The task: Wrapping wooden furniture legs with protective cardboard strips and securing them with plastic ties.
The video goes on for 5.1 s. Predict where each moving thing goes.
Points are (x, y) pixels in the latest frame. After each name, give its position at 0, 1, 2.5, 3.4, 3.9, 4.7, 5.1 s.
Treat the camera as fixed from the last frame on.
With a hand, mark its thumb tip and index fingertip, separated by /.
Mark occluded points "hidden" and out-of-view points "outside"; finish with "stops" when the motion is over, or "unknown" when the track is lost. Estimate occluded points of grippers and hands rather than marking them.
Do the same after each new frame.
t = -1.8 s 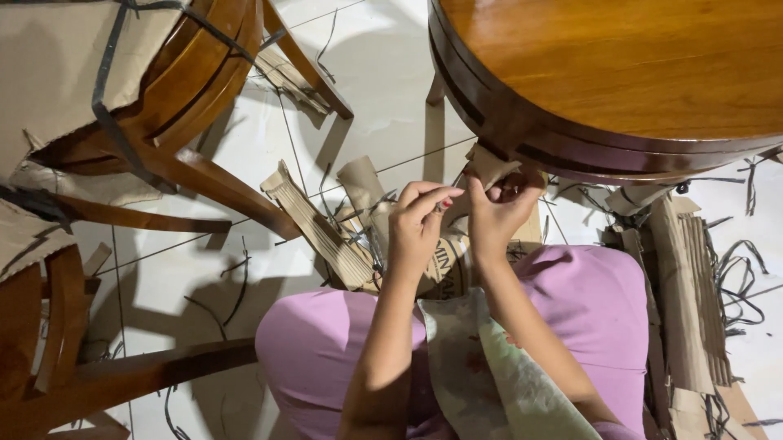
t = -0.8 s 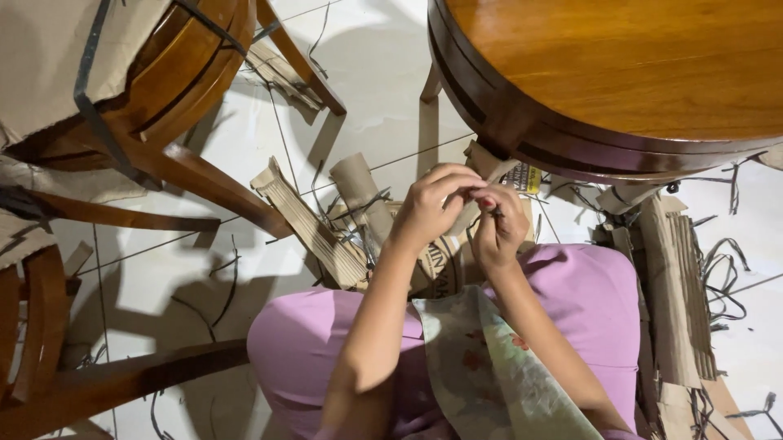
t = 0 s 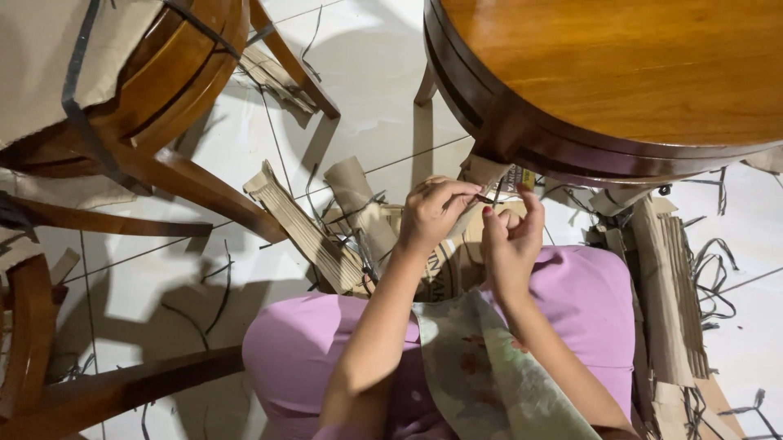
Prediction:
long black plastic tie: (492, 198) (498, 193) (469, 182) (470, 187) (457, 169) (459, 193) (445, 195)
left hand: (475, 190)/(477, 193) (490, 188)/(491, 188) (468, 173)/(468, 179) (470, 201)/(464, 190) (478, 198)/(478, 194) (421, 189)/(407, 156) (420, 196)/(401, 197)
right hand: (488, 211)/(519, 189) (496, 195)/(500, 194) (488, 195)/(475, 197) (489, 198)/(486, 202) (487, 201)/(484, 205) (491, 200)/(498, 206) (477, 210)/(486, 214)

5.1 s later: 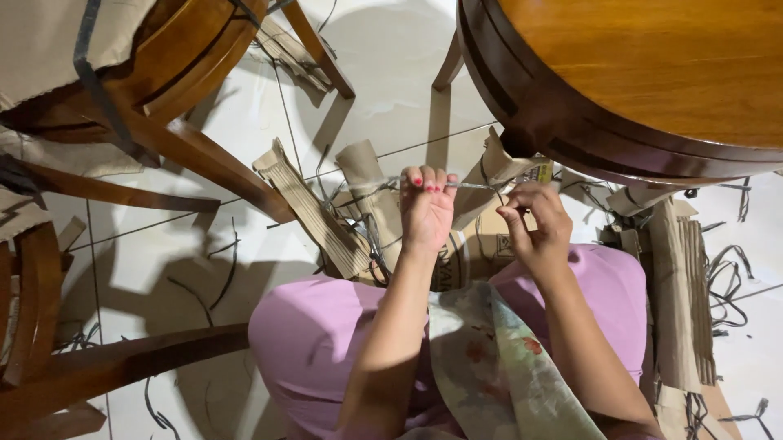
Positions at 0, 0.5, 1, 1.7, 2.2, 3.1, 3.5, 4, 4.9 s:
long black plastic tie: (465, 186) (477, 150) (478, 158) (480, 177) (497, 178) (493, 186) (502, 179) (492, 182) (493, 178)
left hand: (437, 185)/(418, 185) (452, 110)/(448, 104) (451, 160)/(447, 155) (492, 172)/(492, 188) (496, 195)/(504, 186) (486, 199)/(497, 179) (498, 207)/(517, 171) (488, 189)/(479, 169) (412, 279)/(411, 265)
right hand: (499, 203)/(507, 208) (509, 208)/(512, 209) (498, 191)/(504, 193) (493, 208)/(501, 210) (500, 181)/(510, 184) (493, 185)/(498, 183) (496, 185)/(495, 183) (492, 189)/(492, 187) (426, 264)/(426, 256)

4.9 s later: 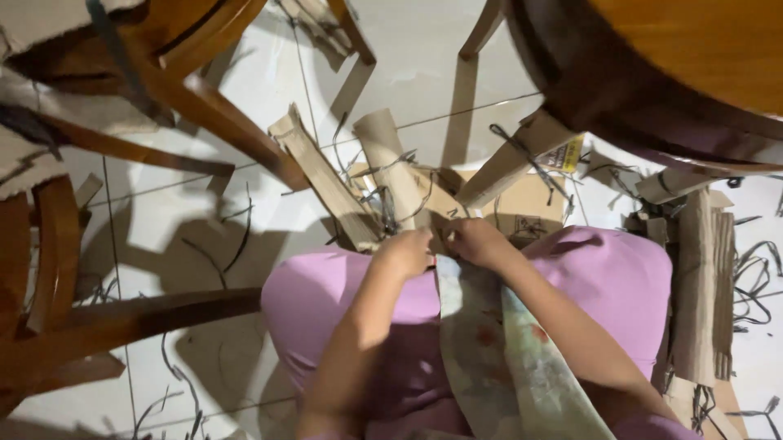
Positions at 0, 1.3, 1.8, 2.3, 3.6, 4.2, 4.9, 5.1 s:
black plastic tie: (389, 165) (389, 165) (389, 165) (380, 166) (488, 222) (529, 213) (492, 159) (463, 149)
left hand: (431, 257)/(430, 243) (435, 214)/(431, 196) (434, 262)/(421, 255) (419, 259)/(411, 260) (487, 241)/(493, 218) (479, 207)/(473, 186) (480, 163)/(476, 126) (458, 142)/(456, 128)
right hand: (446, 243)/(446, 235) (444, 204)/(441, 210) (417, 221)/(417, 217) (375, 181)/(363, 166) (491, 242)/(498, 223) (604, 194)/(605, 196) (534, 165)/(528, 164) (533, 170)/(527, 169)

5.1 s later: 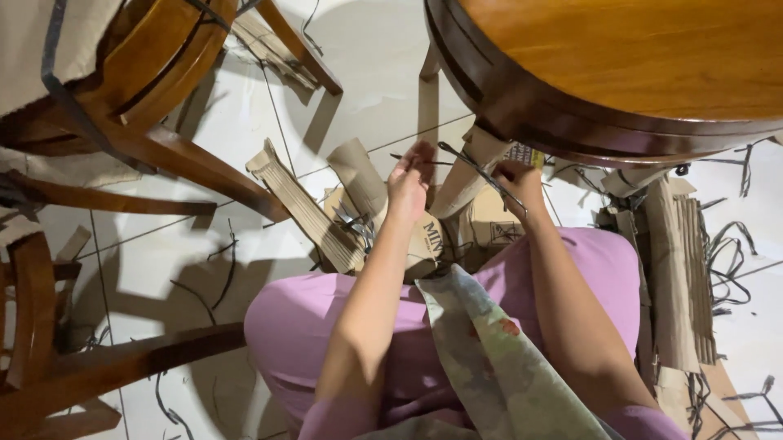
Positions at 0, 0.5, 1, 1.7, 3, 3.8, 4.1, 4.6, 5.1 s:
black plastic tie: (431, 163) (425, 203) (456, 236) (475, 208) (450, 193) (459, 203) (458, 198) (463, 201) (467, 206)
left hand: (419, 157)/(416, 144) (421, 192)/(427, 190) (451, 225)/(448, 214) (457, 212)/(469, 211) (451, 199)/(439, 173) (437, 205)/(447, 208) (430, 199)/(443, 202) (450, 198)/(456, 212) (466, 197)/(469, 204)
right hand: (496, 176)/(491, 175) (487, 203)/(487, 204) (475, 231)/(470, 228) (467, 232)/(461, 225) (461, 215)/(453, 212) (474, 211)/(472, 209) (484, 196)/(483, 197) (480, 214)/(483, 211) (469, 221)/(470, 218)

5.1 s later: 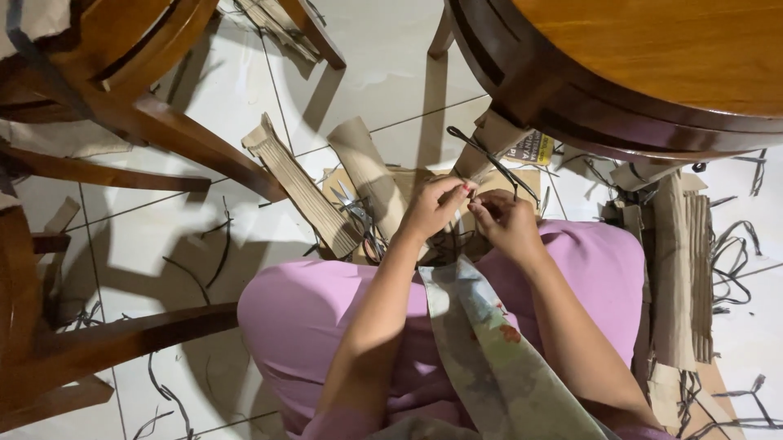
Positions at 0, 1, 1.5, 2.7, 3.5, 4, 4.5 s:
black plastic tie: (471, 194) (468, 188) (469, 189) (464, 184) (459, 178) (462, 182) (462, 185)
left hand: (471, 185)/(473, 192) (462, 188)/(460, 183) (467, 186)/(461, 182) (459, 177)/(457, 178) (457, 193)/(443, 161) (461, 192)/(438, 166) (451, 188)/(432, 182)
right hand: (471, 210)/(473, 206) (474, 196)/(473, 194) (464, 201)/(466, 190) (462, 190)/(467, 187) (467, 183)/(464, 184) (466, 191)/(467, 191) (466, 187)/(471, 186)

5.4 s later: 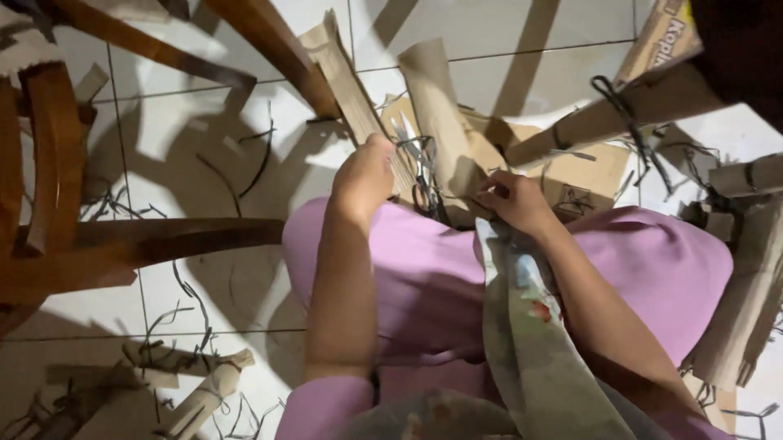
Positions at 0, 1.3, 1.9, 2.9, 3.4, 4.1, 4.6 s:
black plastic tie: (410, 143) (529, 184) (560, 187) (527, 120) (511, 171) (531, 178) (527, 171)
left hand: (381, 157)/(388, 151) (526, 164)/(523, 166) (521, 172)/(522, 172) (526, 135)/(510, 118) (504, 144)/(502, 142) (528, 173)/(527, 179) (515, 169)/(538, 170)
right hand: (482, 196)/(483, 187) (538, 200)/(533, 194) (611, 204)/(600, 199) (547, 146)/(578, 159) (545, 155)/(564, 167) (538, 191)/(533, 189) (533, 186)/(526, 180)

